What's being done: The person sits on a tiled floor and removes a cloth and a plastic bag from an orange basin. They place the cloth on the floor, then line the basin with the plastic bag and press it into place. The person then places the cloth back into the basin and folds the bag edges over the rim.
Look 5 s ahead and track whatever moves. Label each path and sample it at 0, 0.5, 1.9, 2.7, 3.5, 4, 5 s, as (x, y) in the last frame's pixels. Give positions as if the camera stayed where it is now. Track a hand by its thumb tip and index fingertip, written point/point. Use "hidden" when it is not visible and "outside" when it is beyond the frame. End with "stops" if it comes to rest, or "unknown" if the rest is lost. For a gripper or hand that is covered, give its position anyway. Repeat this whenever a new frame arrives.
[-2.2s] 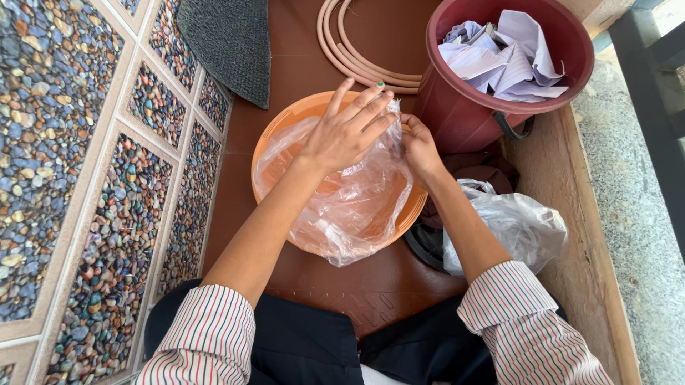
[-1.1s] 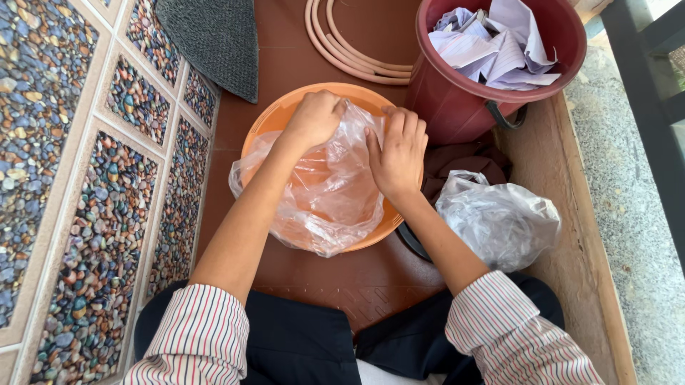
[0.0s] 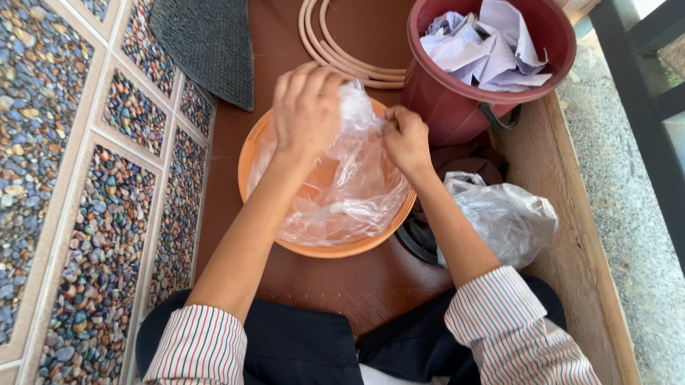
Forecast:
clear plastic bag: (334, 173) (326, 174) (309, 176) (313, 180) (315, 190) (330, 201) (335, 193)
left hand: (335, 87)/(337, 76) (366, 133)/(361, 129) (347, 118)/(341, 117) (308, 117)/(300, 112) (359, 118)/(340, 119) (354, 117)/(360, 95) (318, 128)/(314, 133)
right hand: (393, 123)/(385, 116) (386, 127)/(377, 108) (383, 133)/(383, 105) (396, 159)/(373, 129) (356, 170)/(376, 132) (390, 149)/(382, 130) (392, 137)/(408, 128)

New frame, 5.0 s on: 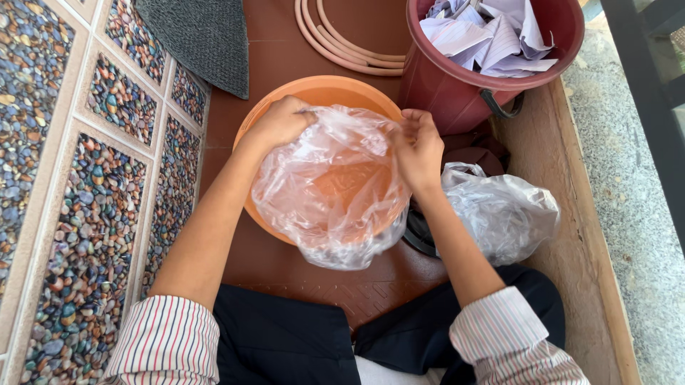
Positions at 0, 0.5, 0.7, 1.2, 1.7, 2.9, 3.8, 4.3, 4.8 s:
clear plastic bag: (332, 184) (340, 168) (344, 167) (340, 163) (332, 164) (337, 161) stops
left hand: (313, 117)/(310, 123) (317, 120)/(320, 94) (336, 162)/(343, 152) (327, 171)/(326, 155) (306, 175)/(308, 152) (311, 162)/(317, 125) (321, 155)/(323, 147) (322, 181)/(324, 180) (316, 158)/(330, 124)
right hand: (389, 126)/(406, 116) (367, 152)/(368, 142) (346, 178)/(343, 175) (351, 183)/(347, 163) (355, 183)/(351, 155) (346, 200)/(336, 165) (343, 199)/(330, 179) (354, 174)/(338, 140) (357, 168)/(348, 124)

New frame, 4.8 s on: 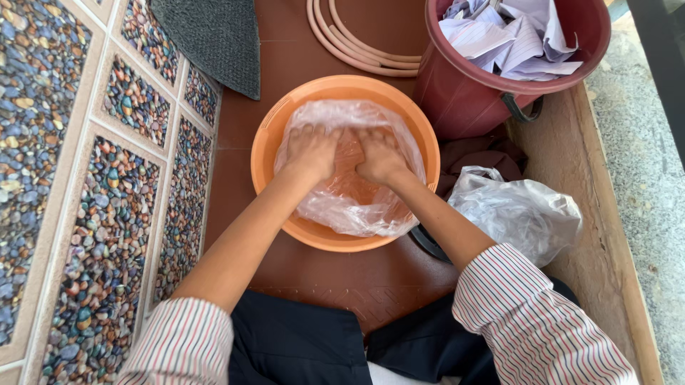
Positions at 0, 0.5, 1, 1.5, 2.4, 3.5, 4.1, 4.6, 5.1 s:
clear plastic bag: (349, 167) (350, 165) (347, 170) (347, 167) (354, 166) (352, 170) (349, 178) (350, 182) (347, 186)
left hand: (325, 160)/(340, 126) (342, 178)/(345, 163) (334, 172)/(337, 164) (324, 191)/(322, 183) (346, 136)/(350, 121) (334, 132)/(314, 101) (332, 135)/(315, 107) (351, 133)/(342, 133) (360, 131)/(350, 109)
right hand: (366, 170)/(357, 126) (351, 199)/(349, 164) (353, 202)/(356, 181) (370, 188)/(366, 155) (361, 160)/(369, 126) (390, 140)/(384, 117) (385, 144)/(378, 128) (379, 135)/(368, 131) (375, 131)/(375, 107)

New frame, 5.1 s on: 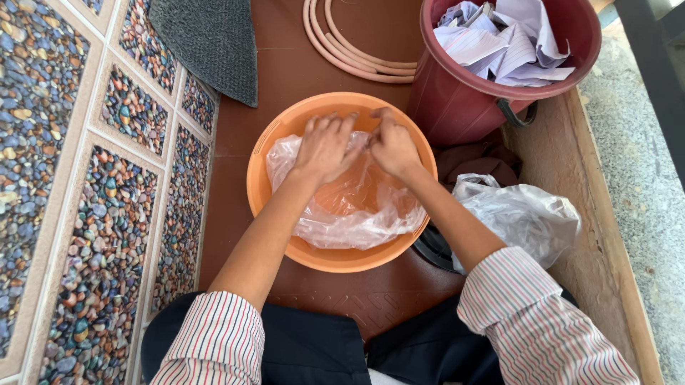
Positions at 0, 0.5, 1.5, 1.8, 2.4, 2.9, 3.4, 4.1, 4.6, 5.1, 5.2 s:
clear plastic bag: (347, 192) (347, 186) (341, 188) (339, 188) (331, 182) (339, 194) (331, 190) (343, 186) (332, 185) (344, 171) (339, 171)
left hand: (360, 138)/(349, 116) (319, 128)/(307, 129) (350, 128)/(335, 140) (349, 126)/(335, 130) (346, 132)/(335, 130) (365, 163)/(359, 145) (337, 129)/(328, 135) (335, 135)/(323, 132) (340, 174)/(346, 160) (324, 154)/(324, 151) (338, 162)/(320, 155)
right hand: (375, 138)/(374, 114) (404, 154)/(408, 141) (374, 162)/(382, 128) (387, 150)/(382, 134) (367, 168)/(383, 136) (387, 151)/(377, 140) (389, 161)/(385, 131) (393, 171)/(398, 130) (359, 170)/(349, 155) (385, 150)/(388, 136) (371, 162)/(364, 149)

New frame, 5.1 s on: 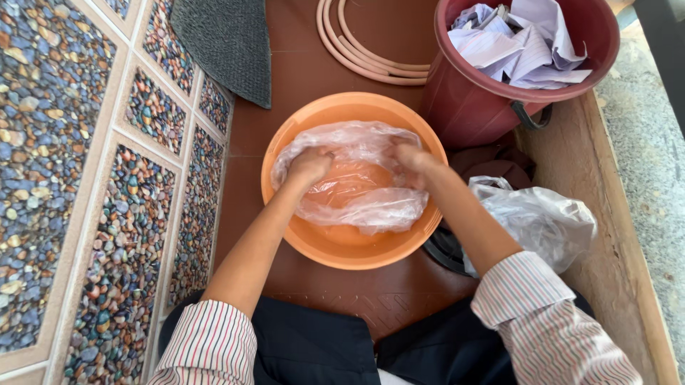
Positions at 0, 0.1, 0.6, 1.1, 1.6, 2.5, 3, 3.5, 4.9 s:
left hand: (330, 158)/(330, 155) (343, 167)/(326, 159) (345, 184)/(347, 158) (329, 233)/(338, 204) (338, 197)/(340, 170) (345, 161)/(356, 153) (344, 199)/(344, 197) (345, 218)/(338, 213) (300, 157)/(295, 127)
right hand: (390, 156)/(392, 142) (375, 166)/(369, 154) (358, 230)/(341, 217) (375, 168)/(379, 156) (367, 206)/(365, 179) (364, 200)/(366, 173) (362, 208)/(362, 195) (364, 207)/(364, 185) (408, 183)/(421, 170)

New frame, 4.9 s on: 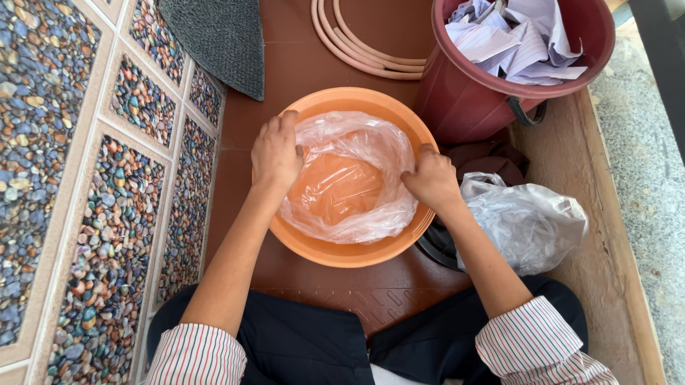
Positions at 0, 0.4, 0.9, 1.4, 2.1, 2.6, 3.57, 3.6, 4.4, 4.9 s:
clear plastic bag: (346, 176) (346, 180) (392, 163) (424, 180) (342, 188) (322, 123) (249, 60) (245, 60) stops
crumpled whitish plastic bag: (526, 225) (526, 225) (526, 225) (526, 225) (526, 225) (526, 225) (526, 225) (526, 225) (539, 248) (551, 245)
left hand: (297, 148)/(292, 117) (295, 158)/(287, 137) (329, 136)/(318, 100) (361, 142)/(352, 105) (312, 170)/(302, 166) (267, 106)/(269, 102) (293, 80)/(276, 45) (305, 85)/(291, 50) (475, 189)/(478, 165) (469, 193)/(476, 155)
right hand: (408, 176)/(421, 162) (403, 191)/(412, 164) (473, 170)/(474, 139) (495, 184)/(490, 154) (385, 180)/(394, 164) (388, 121)/(381, 112) (312, 85)/(312, 88) (310, 82)/(307, 86) (488, 204)/(499, 200) (494, 201)/(510, 191)

